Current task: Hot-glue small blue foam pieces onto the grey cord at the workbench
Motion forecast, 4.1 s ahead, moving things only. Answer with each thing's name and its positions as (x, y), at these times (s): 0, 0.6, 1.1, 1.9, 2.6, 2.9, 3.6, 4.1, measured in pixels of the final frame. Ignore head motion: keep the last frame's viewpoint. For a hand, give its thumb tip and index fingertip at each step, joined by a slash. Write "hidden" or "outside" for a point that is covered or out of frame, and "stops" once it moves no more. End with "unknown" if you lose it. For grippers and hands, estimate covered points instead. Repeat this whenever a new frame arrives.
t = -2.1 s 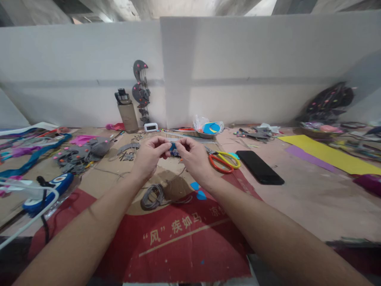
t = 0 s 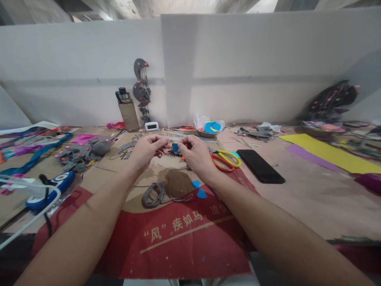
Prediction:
small blue foam piece: (175, 147) (173, 151) (154, 140) (130, 126) (152, 129) (158, 134) (167, 136) (164, 136)
blue hot glue gun: hidden hidden hidden (183, 156) (184, 155) (190, 139) (182, 142) (181, 143)
left hand: (170, 138)/(168, 144) (175, 148)/(176, 148) (148, 136)/(150, 135) (129, 125)/(128, 128) (150, 128)/(150, 129) (155, 133)/(156, 133) (165, 137)/(165, 136) (163, 134)/(159, 135)
right hand: (180, 144)/(180, 148) (176, 146)/(176, 150) (169, 155)/(167, 155) (130, 214)/(139, 213) (185, 162)/(188, 157) (188, 149)/(188, 150) (173, 146)/(175, 148) (171, 149)/(174, 148)

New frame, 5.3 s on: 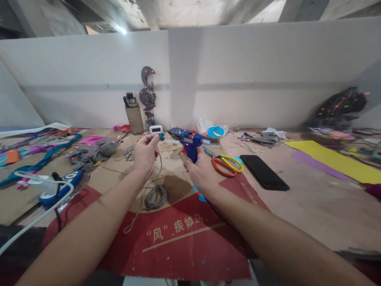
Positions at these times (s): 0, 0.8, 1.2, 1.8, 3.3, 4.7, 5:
small blue foam piece: (162, 137) (162, 138) (161, 137) (160, 136) (180, 151) (179, 154) (180, 155)
blue hot glue gun: (189, 141) (186, 145) (186, 144) (186, 144) (185, 158) stops
left hand: (161, 135)/(159, 136) (161, 136)/(159, 138) (159, 135)/(158, 136) (159, 134)/(158, 135) (180, 147)/(177, 150) (179, 150)/(178, 152) (180, 151)/(179, 154)

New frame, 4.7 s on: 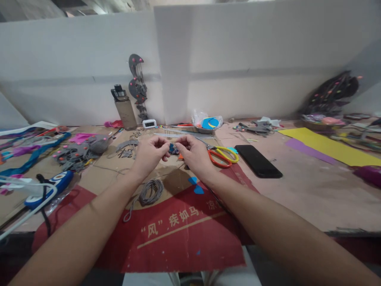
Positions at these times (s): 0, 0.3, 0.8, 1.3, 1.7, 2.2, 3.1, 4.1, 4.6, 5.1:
small blue foam piece: (171, 148) (172, 149) (174, 149) (172, 149) (154, 137) (128, 129) (147, 129) (154, 135) stops
coiled grey cord: (150, 192) (150, 191) (151, 192) (151, 191) (155, 189) stops
blue hot glue gun: (178, 152) (178, 152) (178, 152) (178, 152) (178, 152) hidden hidden (177, 133) stops
left hand: (171, 144)/(170, 146) (172, 145)/(171, 148) (173, 142)/(174, 146) (171, 147)/(173, 148) (152, 133)/(153, 135) (125, 126)/(124, 127) (144, 127)/(143, 129) (152, 132)/(150, 135) stops
right hand: (176, 143)/(176, 145) (175, 145)/(173, 146) (179, 144)/(178, 148) (175, 146)/(174, 145) (173, 148)/(169, 150) (164, 154)/(156, 157) unknown

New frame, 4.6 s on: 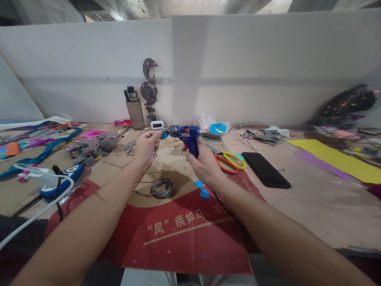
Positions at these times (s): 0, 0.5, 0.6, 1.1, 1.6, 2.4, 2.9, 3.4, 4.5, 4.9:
small blue foam piece: (164, 135) (164, 135) (164, 135) (163, 134) (167, 136) (182, 146) (182, 145) (182, 146) (185, 147) (186, 151)
left hand: (163, 133)/(161, 135) (163, 132)/(160, 136) (163, 132)/(160, 136) (162, 131)/(159, 135) (166, 134)/(165, 136) (178, 144)/(180, 144) (181, 143)/(180, 144) (181, 143)/(180, 145) (184, 143)/(184, 145) (185, 150)/(188, 148)
right hand: (189, 153)/(184, 144) (187, 151)/(184, 145) (187, 151)/(184, 145) (187, 152)/(184, 145) (192, 151)/(193, 147) (182, 144)/(186, 145) (186, 143)/(187, 146) (186, 143)/(186, 145) (189, 143)/(187, 145) (189, 146)/(188, 149)

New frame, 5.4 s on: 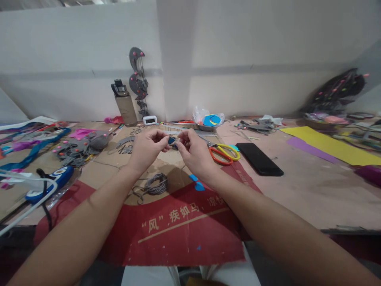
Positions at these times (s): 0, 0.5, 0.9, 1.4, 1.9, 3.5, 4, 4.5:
small blue foam piece: (171, 141) (157, 130) (134, 122) (114, 117) (130, 117) (154, 130) (156, 130) (157, 130)
coiled grey cord: (155, 184) (155, 185) (158, 185) (163, 189) stops
blue hot glue gun: hidden hidden hidden hidden (185, 147) (181, 130) stops
left hand: (171, 137)/(171, 139) (155, 128)/(154, 129) (132, 120)/(130, 122) (112, 115)/(111, 121) (126, 116)/(124, 119) (152, 128)/(149, 133) (154, 128)/(152, 132) (155, 128)/(155, 131)
right hand: (178, 142)/(177, 139) (172, 148)/(168, 150) (171, 146)/(165, 148) (167, 160)/(156, 155) unknown

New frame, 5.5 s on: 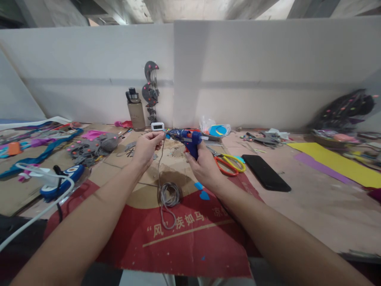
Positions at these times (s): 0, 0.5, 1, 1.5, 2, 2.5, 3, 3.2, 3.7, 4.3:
small blue foam piece: (168, 136) (167, 136) (164, 134) (176, 145) (178, 145) (180, 144) (181, 144) (181, 145) (183, 146) (185, 147)
blue hot glue gun: (189, 139) (189, 139) (195, 137) (192, 154) hidden hidden hidden hidden hidden hidden
left hand: (166, 134)/(165, 137) (166, 133)/(164, 137) (161, 132)/(161, 136) (173, 145)/(173, 145) (176, 144)/(178, 145) (177, 142)/(177, 144) (179, 142)/(178, 144) (179, 142)/(177, 144) (182, 145)/(180, 146) (185, 145)/(186, 144)
right hand: (187, 151)/(186, 143) (187, 152)/(186, 143) (192, 150)/(192, 140) (195, 159)/(200, 157) (180, 151)/(188, 146) (183, 146)/(185, 147) (183, 146)/(183, 151) (183, 145)/(184, 151) (184, 145)/(187, 148) (188, 145)/(188, 149)

